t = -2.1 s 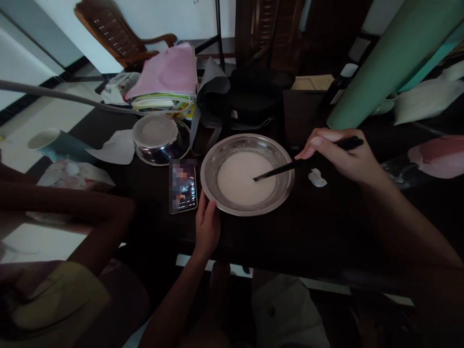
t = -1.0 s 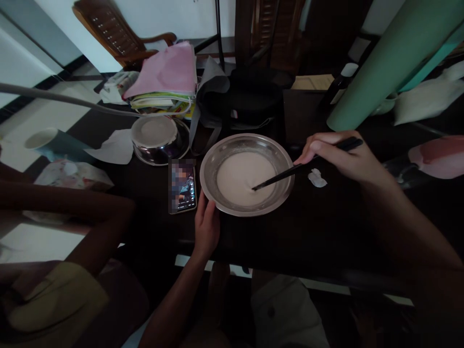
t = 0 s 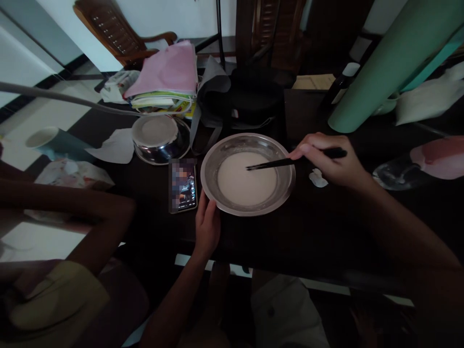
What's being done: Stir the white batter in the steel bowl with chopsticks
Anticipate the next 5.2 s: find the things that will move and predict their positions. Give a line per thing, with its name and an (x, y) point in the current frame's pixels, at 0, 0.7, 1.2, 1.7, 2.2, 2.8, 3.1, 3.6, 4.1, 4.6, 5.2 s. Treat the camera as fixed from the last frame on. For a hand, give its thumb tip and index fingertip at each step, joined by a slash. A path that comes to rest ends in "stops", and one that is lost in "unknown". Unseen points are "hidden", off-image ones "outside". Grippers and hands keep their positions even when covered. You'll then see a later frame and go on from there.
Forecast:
pair of black chopsticks: (297, 160) (306, 158) (285, 164) (282, 173) (312, 166) (313, 159) (303, 170) (286, 163) (286, 165) (286, 167) (316, 173)
right hand: (296, 148)/(289, 163) (307, 139)/(299, 161) (285, 160)/(280, 170) (285, 166)/(280, 176) (318, 142)/(306, 168) (311, 140)/(305, 164) (301, 147)/(296, 169) (284, 159)/(282, 170) unknown

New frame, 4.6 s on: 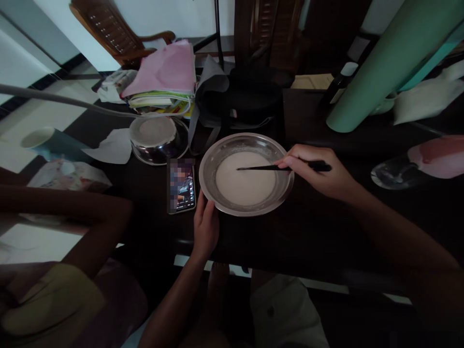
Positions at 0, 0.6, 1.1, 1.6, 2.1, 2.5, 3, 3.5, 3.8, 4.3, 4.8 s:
pair of black chopsticks: (284, 167) (314, 172) (308, 162) (290, 177) (321, 163) (279, 173) (327, 165) (289, 164) (328, 163) (287, 163) (309, 172)
right hand: (283, 161)/(282, 175) (305, 151)/(305, 176) (302, 147)/(302, 168) (287, 162)/(287, 179) (312, 141)/(308, 165) (280, 162)/(278, 175) (317, 140)/(314, 167) (285, 158)/(287, 172) (317, 138)/(316, 165) (284, 157)/(283, 169) (301, 148)/(301, 171)

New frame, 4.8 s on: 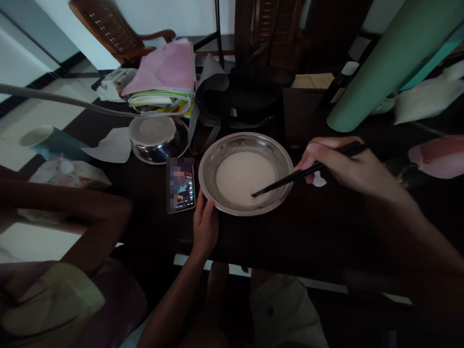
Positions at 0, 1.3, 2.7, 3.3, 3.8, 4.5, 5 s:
pair of black chopsticks: (309, 171) (297, 161) (292, 176) (319, 161) (276, 172) (296, 174) (307, 155)
right hand: (301, 148)/(301, 170) (293, 148)/(293, 166) (289, 160)/(287, 177) (312, 136)/(310, 163) (276, 164)/(274, 175) (292, 150)/(292, 172) (303, 133)/(301, 155)

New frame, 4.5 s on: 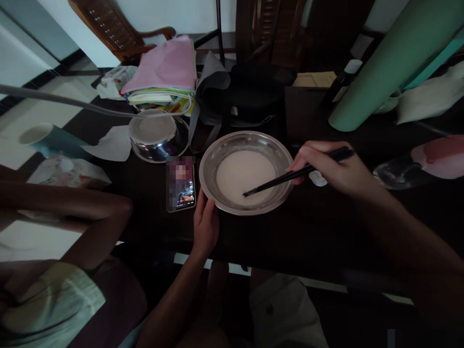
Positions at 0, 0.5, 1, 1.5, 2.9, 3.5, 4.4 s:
pair of black chopsticks: (298, 173) (309, 155) (284, 169) (323, 157) (289, 160) (293, 173) (285, 173)
right hand: (295, 148)/(294, 171) (306, 132)/(304, 154) (285, 151)/(284, 166) (319, 128)/(315, 155) (285, 152)/(286, 166) (290, 155)/(289, 173) (286, 157)/(285, 174)

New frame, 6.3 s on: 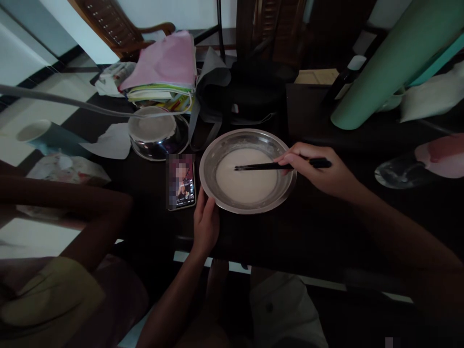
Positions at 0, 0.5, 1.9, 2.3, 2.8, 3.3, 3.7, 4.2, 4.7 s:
pair of black chopsticks: (283, 165) (328, 161) (287, 158) (324, 160) (296, 158) (288, 172) (305, 157) (286, 172) (322, 155)
right hand: (282, 157)/(280, 169) (322, 132)/(316, 162) (287, 148)/(285, 162) (318, 132)/(313, 160) (294, 146)/(292, 162) (289, 154)/(285, 172) (304, 140)/(300, 162) (288, 154)/(284, 171) (322, 130)/(313, 158)

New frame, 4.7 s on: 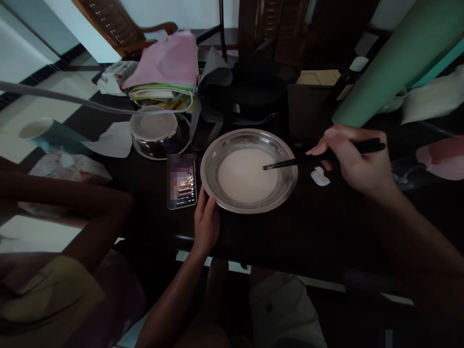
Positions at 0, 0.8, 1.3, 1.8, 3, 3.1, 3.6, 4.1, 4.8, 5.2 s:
pair of black chopsticks: (323, 156) (304, 158) (296, 171) (321, 154) (321, 164) (306, 167) (309, 154) (295, 170) (320, 162) (290, 157)
right hand: (324, 131)/(315, 158) (303, 141)/(301, 163) (297, 149)/(291, 170) (321, 128)/(313, 154) (316, 134)/(313, 161) (302, 142)/(299, 165) (306, 133)/(302, 155) (295, 147)/(291, 168) (317, 131)/(313, 159) (290, 148)/(288, 162)

